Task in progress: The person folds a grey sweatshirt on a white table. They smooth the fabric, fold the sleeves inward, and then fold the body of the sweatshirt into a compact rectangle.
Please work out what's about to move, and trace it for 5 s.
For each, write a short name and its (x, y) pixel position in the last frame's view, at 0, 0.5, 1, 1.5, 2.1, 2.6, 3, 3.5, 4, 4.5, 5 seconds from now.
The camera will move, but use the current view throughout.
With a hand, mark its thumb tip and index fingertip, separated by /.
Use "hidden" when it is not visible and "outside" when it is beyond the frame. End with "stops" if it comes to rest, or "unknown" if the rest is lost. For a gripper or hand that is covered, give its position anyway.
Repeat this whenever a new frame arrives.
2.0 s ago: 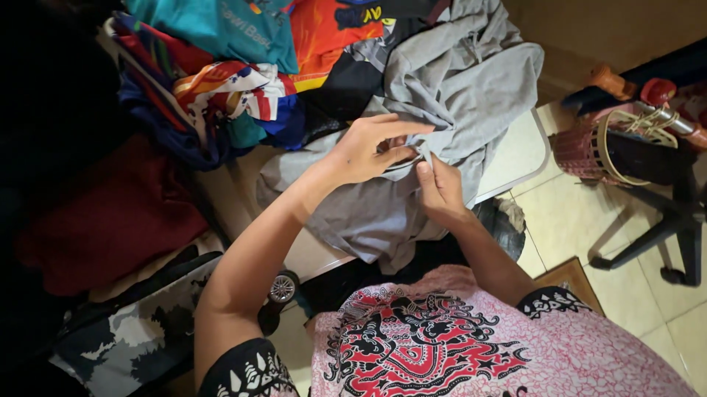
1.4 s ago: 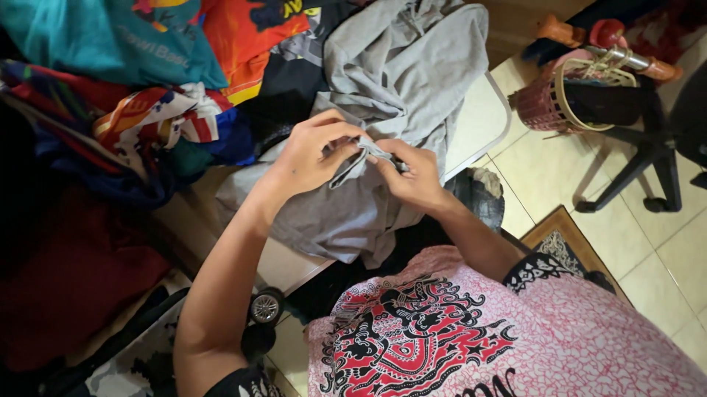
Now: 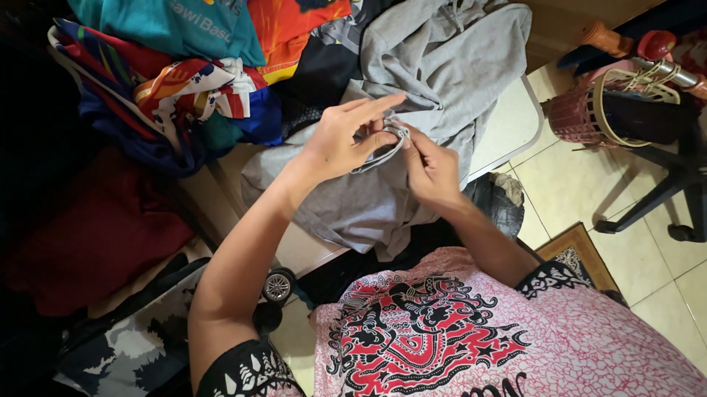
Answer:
grey sweatshirt: (414, 116) (413, 115) (408, 116) (404, 115) (401, 119) (397, 122) (395, 124) (398, 121) (424, 113) (474, 152) (483, 142)
left hand: (392, 139)/(401, 104) (394, 142)/(396, 129) (390, 152)/(394, 141) (378, 176)/(401, 137) (358, 188)/(397, 169) (358, 181)/(380, 176) (367, 171)/(379, 174) (373, 163)/(390, 173) (407, 156)/(421, 154) (478, 117)/(494, 118) (444, 69)/(471, 65)
right hand: (405, 141)/(399, 123) (391, 158)/(396, 147) (383, 163)/(391, 157) (400, 173)/(398, 158) (373, 210)/(357, 201) (366, 230)/(345, 230) (355, 247)/(334, 247) (347, 269)/(333, 276) (416, 276)/(398, 285) outside/(699, 364) outside

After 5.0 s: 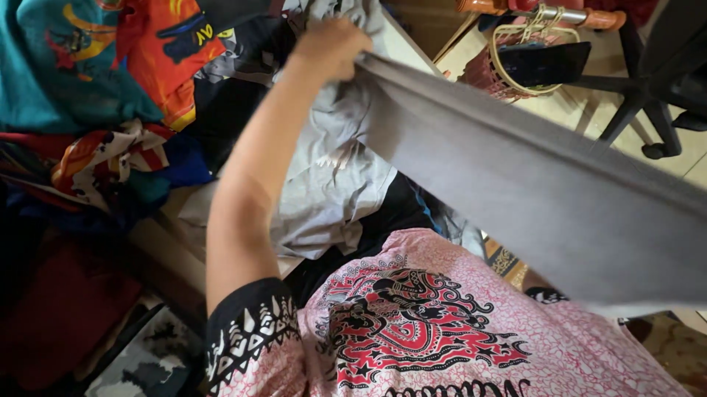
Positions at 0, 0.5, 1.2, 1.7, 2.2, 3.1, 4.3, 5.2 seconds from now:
grey sweatshirt: (387, 127) (339, 100) (297, 191) (269, 124) (309, 85) (293, 115) (275, 129) (279, 127)
left hand: (345, 65)/(369, 54) (262, 71)/(251, 46) (176, 255)/(185, 234) unknown
right hand: (613, 241)/(619, 228) (590, 100)/(595, 95) (578, 87)/(578, 86) (581, 88)/(578, 88) (574, 124)/(596, 120) (328, 25)/outside (316, 97)/(327, 100) (356, 174)/(361, 171)

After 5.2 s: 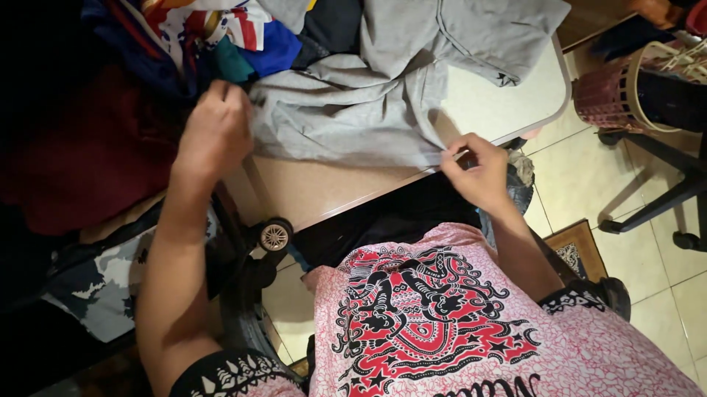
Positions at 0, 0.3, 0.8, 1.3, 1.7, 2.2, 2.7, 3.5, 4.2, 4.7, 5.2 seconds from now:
grey sweatshirt: (398, 72) (397, 67) (415, 49) (423, 48) (408, 54) (415, 69) (388, 82) (393, 62) (380, 50) (395, 49) (388, 55)
left hand: (244, 114)/(245, 107) (265, 81)/(263, 76) (384, 142)/(388, 113) (382, 132)/(385, 117) (395, 148)/(398, 135) (348, 141)/(351, 118) (301, 208)/(317, 195) (345, 186)/(353, 175) (306, 164)/(307, 149) (303, 191)/(314, 190) (309, 213)/(322, 218)
right hand: (443, 154)/(449, 153) (455, 164)/(453, 155) (412, 175)/(399, 162) (414, 158)/(406, 153) (419, 150)/(416, 145) (482, 123)/(490, 122) (453, 204)/(449, 186) (428, 69)/(413, 42) (402, 76)/(366, 36) (391, 109)/(374, 99) (400, 95)/(389, 85)

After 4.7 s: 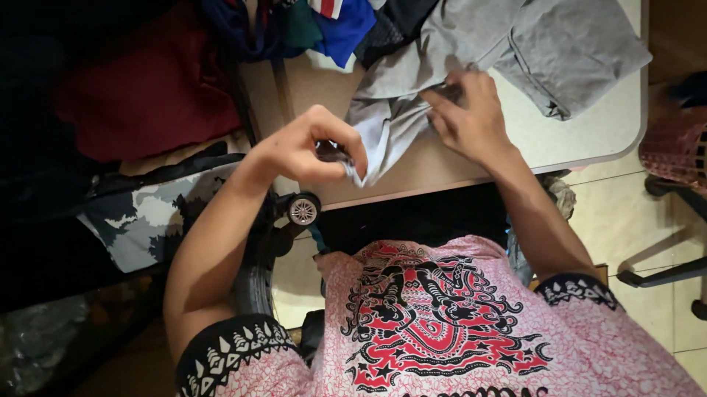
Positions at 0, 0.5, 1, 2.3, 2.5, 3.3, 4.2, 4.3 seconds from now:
grey sweatshirt: (464, 55) (456, 59) (468, 56) (465, 51) (456, 50) (450, 51) (465, 55) (463, 58)
left hand: (343, 173)/(354, 174) (343, 196)/(356, 203) (340, 205)/(350, 215) (354, 106)/(345, 85) (362, 129)/(355, 88) (366, 136)/(381, 124) (382, 166)/(383, 137) (383, 184)/(375, 132)
right hand: (437, 115)/(425, 101) (450, 103)/(442, 91) (469, 82)/(468, 74) (459, 115)/(457, 108) (418, 143)/(418, 123) (402, 143)/(407, 137) (395, 158)/(396, 148) (406, 156)/(411, 148)

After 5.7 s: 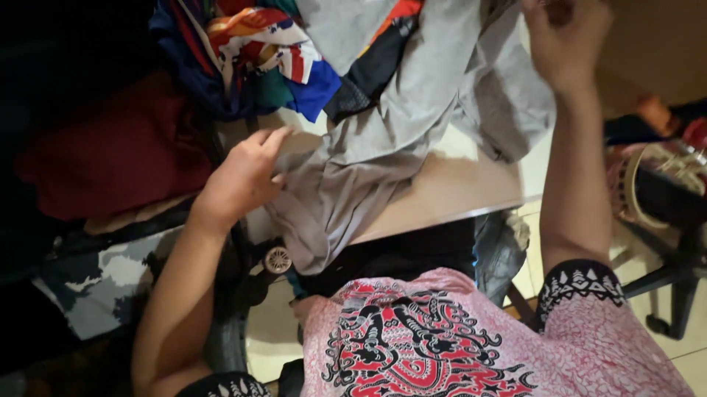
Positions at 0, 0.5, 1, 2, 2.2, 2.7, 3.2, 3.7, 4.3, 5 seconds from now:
grey sweatshirt: (414, 105) (456, 71) (460, 67) (432, 93) (424, 78) (400, 80) (423, 79) (430, 74) (432, 71) (427, 80)
left hand: (283, 176)/(289, 134) (289, 178)/(281, 173) (257, 139)/(244, 111) (254, 117)/(247, 99) (277, 139)/(274, 102) (258, 112)/(271, 109) (279, 144)/(274, 139) (378, 105)/(374, 90) (374, 102)/(370, 94) (388, 106)/(374, 106)
right hand: (533, 12)/(532, 4) outside unknown

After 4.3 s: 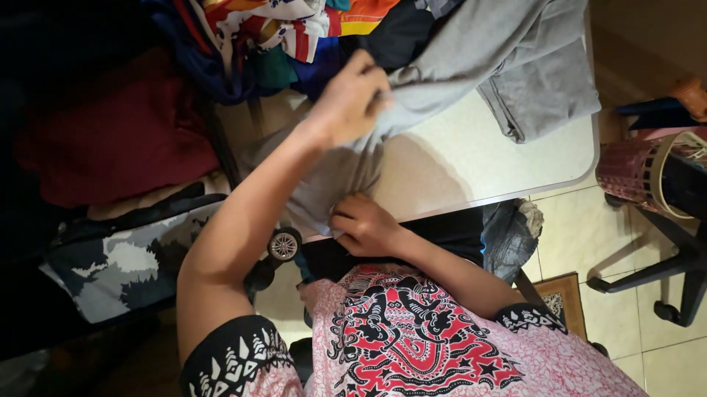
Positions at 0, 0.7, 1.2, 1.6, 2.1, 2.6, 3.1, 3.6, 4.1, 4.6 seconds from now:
grey sweatshirt: (447, 72) (441, 80) (432, 88) (430, 84) (413, 88) (404, 90) (414, 92) (415, 99) (428, 83) (443, 86)
left hand: (385, 103)/(381, 95) (400, 107)/(384, 107) (391, 77)/(383, 68) (374, 43)/(367, 38) (361, 68)/(338, 37) (287, 148)/(285, 131) (292, 132)/(301, 100) (274, 141)/(283, 136) (354, 71)/(354, 36) (353, 81)/(338, 69)
right hand: (340, 234)/(335, 226) (377, 208)/(384, 192) (430, 117)/(427, 122) (447, 103)/(444, 104) (412, 163)/(417, 158) (352, 231)/(334, 209) (359, 236)/(349, 230) (353, 251)/(346, 245) (437, 158)/(438, 140) (426, 132)/(443, 116)

